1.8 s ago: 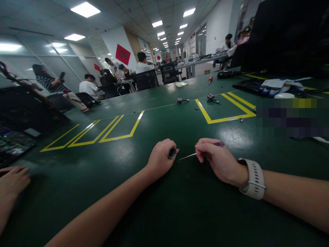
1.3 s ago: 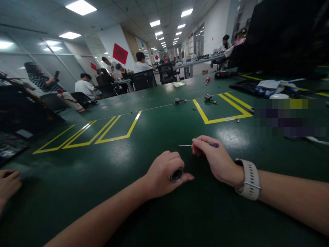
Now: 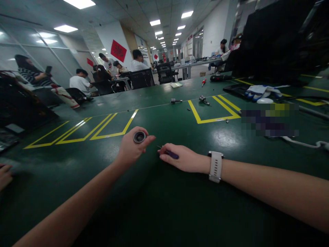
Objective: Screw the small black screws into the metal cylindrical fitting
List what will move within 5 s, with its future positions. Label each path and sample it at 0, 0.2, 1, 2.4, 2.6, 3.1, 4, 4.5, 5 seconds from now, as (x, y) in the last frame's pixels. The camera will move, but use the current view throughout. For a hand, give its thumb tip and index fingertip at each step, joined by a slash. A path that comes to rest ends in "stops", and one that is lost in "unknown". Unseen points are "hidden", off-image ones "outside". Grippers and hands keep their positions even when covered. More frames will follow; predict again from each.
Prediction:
metal cylindrical fitting: (139, 137) (138, 135) (168, 152) (183, 173) (182, 174) (180, 173) (178, 167) (183, 172) (184, 173)
purple-handled screwdriver: (169, 152) (170, 177) (207, 164) (218, 207) (218, 209) (223, 194) (217, 198) (220, 203) (219, 205)
left hand: (156, 136)/(149, 137) (153, 131)/(150, 133) (170, 157)/(170, 145) (187, 179)/(189, 165) (187, 176)/(188, 167) (185, 173)/(186, 166) (182, 170)/(178, 160) (188, 176)/(186, 165) (186, 173)/(189, 167)
right hand: (161, 157)/(159, 157) (168, 188)/(161, 189) (198, 156)/(203, 172) (198, 197)/(198, 200) (197, 199)/(197, 202) (204, 188)/(203, 197) (201, 191)/(202, 200) (199, 194)/(199, 197) (199, 197)/(199, 198)

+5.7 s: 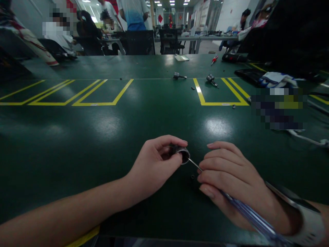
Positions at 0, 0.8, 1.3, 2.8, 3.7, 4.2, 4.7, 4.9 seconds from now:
metal cylindrical fitting: (181, 154) (180, 151) (181, 153) (179, 142) (185, 155) (184, 155) (183, 153) (183, 151)
purple-handled screwdriver: (229, 198) (231, 178) (222, 198) (227, 188) (230, 195) (228, 202) (226, 197) (226, 194)
left hand: (186, 156)/(189, 146) (184, 153)/(186, 141) (186, 154)/(186, 143) (183, 146)/(178, 133) (188, 156)/(187, 149) (186, 154)/(186, 148) (185, 152)/(186, 147) (184, 150)/(185, 146)
right hand: (203, 184)/(199, 188) (207, 173)/(201, 178) (197, 181)/(195, 183) (205, 180)/(207, 195) (203, 183)/(200, 185) (199, 186)/(197, 186) (199, 185)/(196, 184) (199, 184)/(197, 183)

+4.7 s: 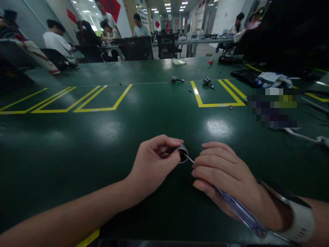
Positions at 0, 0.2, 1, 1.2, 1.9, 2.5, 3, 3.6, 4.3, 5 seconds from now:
metal cylindrical fitting: (181, 154) (181, 152) (176, 141) (167, 134) (168, 130) (169, 131) (169, 132) (169, 121) (167, 124) (167, 126)
purple-handled screwdriver: (221, 193) (221, 191) (242, 168) (228, 143) (212, 137) (202, 130) (205, 135) (199, 118) (202, 127) (201, 125)
left hand: (183, 153)/(184, 148) (182, 151)/(183, 147) (181, 148)/(180, 132) (175, 143)/(174, 124) (179, 134)/(174, 134) (175, 132)/(172, 134) (177, 132)/(173, 135) (177, 122)/(173, 124) (177, 124)/(171, 127) (177, 125)/(171, 128)
right hand: (196, 183)/(194, 182) (196, 182)/(194, 181) (217, 161)/(208, 164) (212, 138)/(204, 145) (198, 136)/(195, 136) (193, 128)/(192, 131) (190, 134)/(188, 137) (187, 120)/(187, 123) (190, 127)/(185, 128) (192, 125)/(188, 127)

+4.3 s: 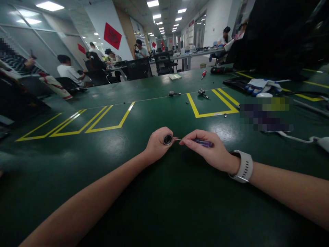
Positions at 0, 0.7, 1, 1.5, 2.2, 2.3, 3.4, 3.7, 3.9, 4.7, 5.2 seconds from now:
purple-handled screwdriver: (195, 141) (194, 139) (195, 139) (193, 140) (193, 142) (193, 141) (191, 147) (192, 146) (192, 147) (189, 135) (188, 134)
right hand: (185, 142)/(182, 143) (186, 140)/(184, 142) (186, 141)/(183, 142) (184, 142)/(180, 143) (182, 144)/(180, 146) (181, 142)/(181, 145) (181, 148)/(179, 151) (181, 147)/(181, 150) (180, 147)/(180, 150) (181, 133)/(181, 138) (183, 131)/(181, 136)

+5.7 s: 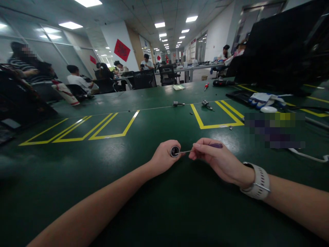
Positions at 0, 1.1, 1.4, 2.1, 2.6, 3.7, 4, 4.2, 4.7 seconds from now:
metal cylindrical fitting: (174, 151) (173, 151) (170, 147) (166, 141) (166, 141) (169, 143) stops
purple-handled screwdriver: (200, 149) (203, 150) (205, 144) (189, 144) (187, 142) (193, 143) (199, 144) (199, 144) (190, 153)
left hand: (183, 154)/(178, 155) (179, 154)/(180, 154) (178, 150)/(176, 149) (175, 144)/(171, 144) (175, 144)/(170, 145) (177, 145)/(172, 146) stops
right hand: (194, 146)/(194, 151) (193, 148)/(193, 152) (198, 141)/(197, 145) (182, 145)/(176, 145) (185, 141)/(180, 142) (192, 138)/(189, 143) (194, 138)/(194, 145) (195, 137)/(194, 145) (183, 154)/(176, 155)

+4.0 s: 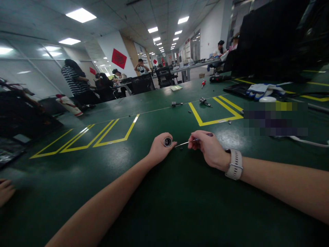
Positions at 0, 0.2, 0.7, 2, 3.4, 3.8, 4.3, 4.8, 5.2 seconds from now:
purple-handled screwdriver: (195, 140) (196, 140) (187, 149) (188, 142) (192, 141) (193, 142) (196, 142) (193, 142) (194, 140)
right hand: (191, 134)/(190, 141) (191, 133)/(191, 141) (179, 151)/(173, 152) (185, 137)/(182, 141) (185, 140)/(182, 145) (186, 140)/(184, 147) (188, 138)/(189, 146) (187, 139)/(186, 146) (188, 136)/(188, 143)

